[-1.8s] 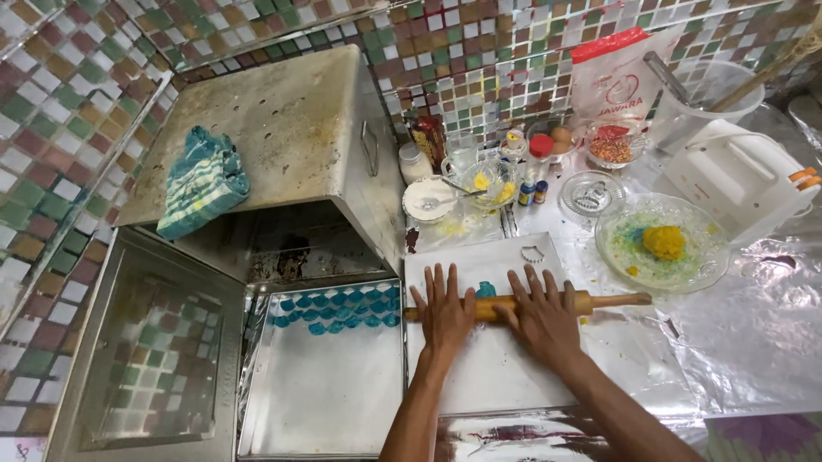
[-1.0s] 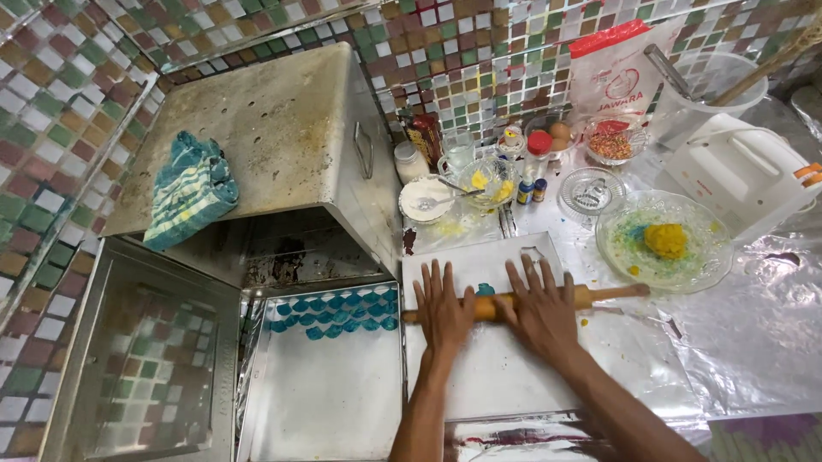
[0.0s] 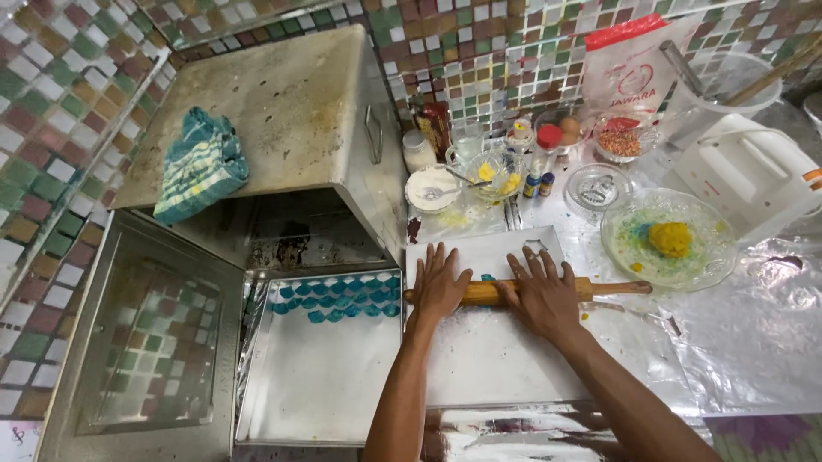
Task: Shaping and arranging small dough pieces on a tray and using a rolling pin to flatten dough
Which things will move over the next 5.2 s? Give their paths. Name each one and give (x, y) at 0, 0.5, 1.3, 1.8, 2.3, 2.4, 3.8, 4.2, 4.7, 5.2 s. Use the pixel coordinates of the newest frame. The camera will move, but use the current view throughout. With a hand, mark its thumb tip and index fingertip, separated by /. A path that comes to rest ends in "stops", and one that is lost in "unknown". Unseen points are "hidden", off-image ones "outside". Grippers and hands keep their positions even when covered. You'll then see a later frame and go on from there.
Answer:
wooden rolling pin: (518, 291) (518, 291) (522, 298) (516, 277) (523, 301) (523, 304) (522, 305) (521, 277) (519, 271) (521, 292)
left hand: (472, 271)/(455, 251) (471, 268)/(454, 249) (471, 279)/(456, 257) (461, 249)/(445, 233) (473, 291)/(463, 269) (472, 294)/(463, 273) (468, 265)/(457, 242) (456, 237)/(450, 227) (450, 234)/(446, 226) (462, 273)/(444, 256)
right hand: (499, 283)/(509, 257) (497, 279)/(509, 255) (504, 295)/(515, 266) (496, 249)/(512, 230) (510, 301)/(517, 273) (511, 307)/(518, 277) (504, 322)/(513, 280) (503, 251)/(520, 229) (504, 237)/(523, 224) (513, 286)/(524, 263)

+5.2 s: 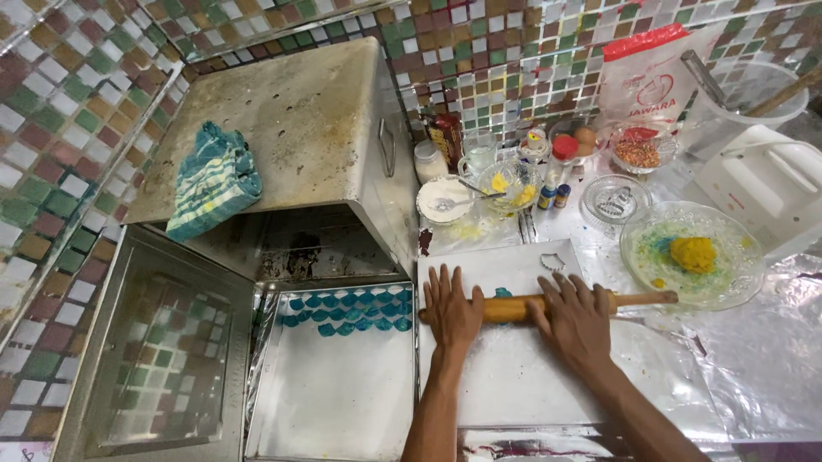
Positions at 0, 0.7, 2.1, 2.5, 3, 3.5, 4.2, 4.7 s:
wooden rolling pin: (538, 308) (538, 298) (542, 323) (539, 303) (536, 289) (537, 299) (541, 322) (536, 290)
left hand: (476, 288)/(457, 269) (472, 264)/(456, 253) (474, 305)/(462, 288) (475, 278)/(458, 264) (475, 260)/(456, 249) (476, 278)/(459, 262) (481, 317)/(463, 293) (480, 267)/(467, 253)
right hand: (530, 302)/(541, 278) (529, 288)/(539, 263) (533, 347)/(546, 304) (528, 304)/(539, 273) (526, 263)/(539, 250) (529, 288)/(541, 266) (533, 346)/(546, 303) (527, 269)/(540, 250)

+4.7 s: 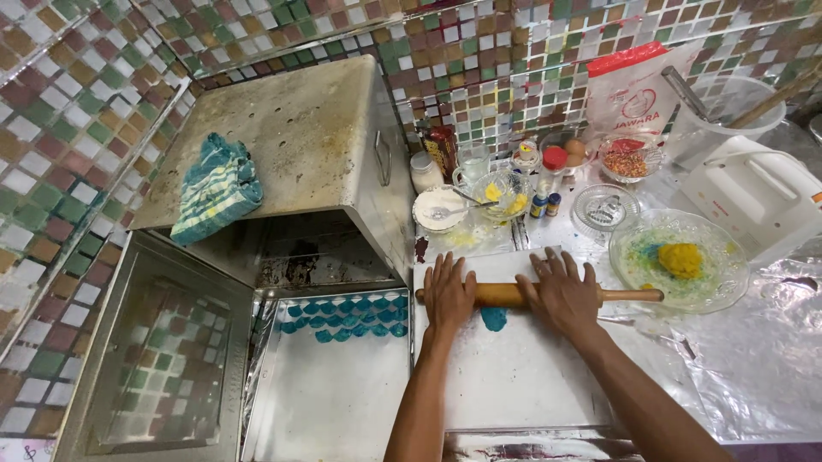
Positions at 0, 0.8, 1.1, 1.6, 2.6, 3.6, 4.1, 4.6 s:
wooden rolling pin: (529, 295) (530, 299) (533, 317) (532, 315) (528, 288) (532, 318) (527, 292) (527, 283)
left hand: (474, 273)/(463, 260) (473, 286)/(464, 271) (477, 324)/(468, 296) (481, 327)/(468, 293) (473, 271)/(457, 255) (483, 333)/(456, 295) (476, 287)/(456, 265) (473, 267)/(449, 255)
right hand: (520, 273)/(532, 256) (525, 287)/(537, 264) (530, 332)/(540, 296) (527, 326)/(537, 292) (523, 264)/(534, 253) (531, 338)/(543, 300) (523, 276)/(534, 259) (520, 257)/(535, 243)

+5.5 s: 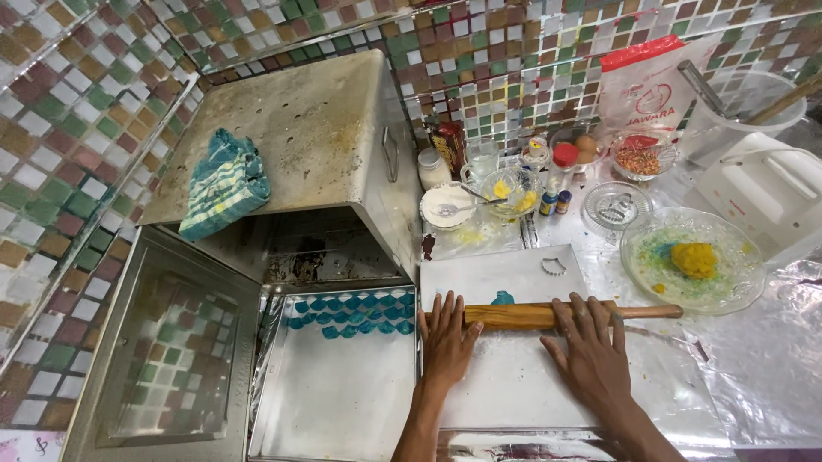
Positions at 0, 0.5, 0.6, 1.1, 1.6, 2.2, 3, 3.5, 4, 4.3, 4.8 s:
wooden rolling pin: (541, 316) (536, 296) (536, 291) (535, 283) (536, 299) (539, 311) (532, 283) (536, 297) (538, 310) (535, 298) (536, 296)
left hand: (478, 325)/(460, 294) (480, 290)/(461, 276) (480, 283)/(461, 269) (477, 270)/(458, 258) (480, 295)/(462, 278) (484, 314)/(461, 288) (478, 265)/(458, 254) (481, 296)/(463, 276) (485, 326)/(463, 293) (481, 306)/(463, 281) (482, 298)/(464, 280)
right hand: (543, 339)/(556, 300) (534, 292)/(546, 268) (535, 284)/(546, 263) (532, 261)/(543, 253) (537, 298)/(548, 274) (541, 338)/(554, 295) (532, 267)/(541, 255) (538, 305)/(551, 275) (545, 342)/(557, 301) (538, 315)/(551, 276) (535, 311)/(550, 276)

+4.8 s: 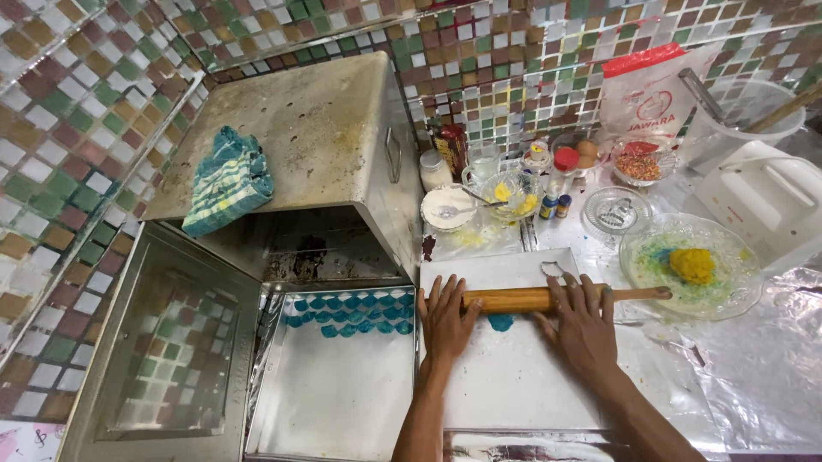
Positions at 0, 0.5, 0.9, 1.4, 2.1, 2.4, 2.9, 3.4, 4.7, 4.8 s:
wooden rolling pin: (536, 299) (545, 308) (595, 305) (613, 315) (615, 320) (615, 320) (615, 320) (615, 320) (560, 306) (557, 303)
flattened blue dough piece: (501, 321) (501, 321) (501, 321) (501, 321) (497, 313) (494, 315) (504, 278) (502, 308) stops
left hand: (482, 300)/(464, 282) (450, 292)/(429, 274) (458, 296)/(447, 282) (457, 297)/(451, 288) (458, 297)/(452, 290) (457, 297)/(453, 290) (457, 297)/(454, 290) (484, 306)/(476, 286) (493, 313)/(481, 282) (493, 314)/(481, 281)
right hand: (535, 314)/(550, 279) (547, 325)/(563, 303) (602, 322)/(610, 337) (613, 326)/(630, 348) (499, 309)/(511, 297) (506, 305)/(510, 296) (517, 285)/(515, 278) (536, 300)/(531, 289) (531, 309)/(524, 281) (528, 309)/(518, 281)

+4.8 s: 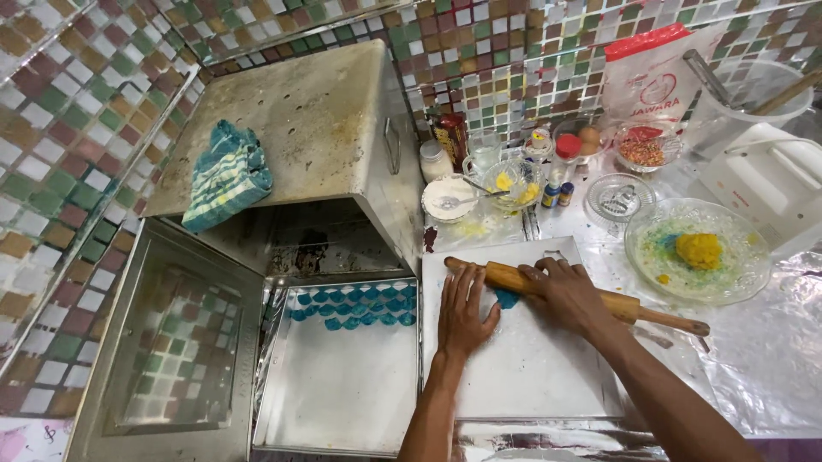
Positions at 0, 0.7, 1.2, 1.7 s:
wooden rolling pin: (561, 291) (563, 300) (564, 321) (559, 296)
left hand: (497, 303)/(484, 270) (487, 264)/(482, 274) (480, 299)/(478, 303) (480, 263)/(478, 266)
right hand: (532, 298)/(522, 270) (514, 292)/(526, 266) (514, 338)/(519, 297) (517, 292)/(518, 263)

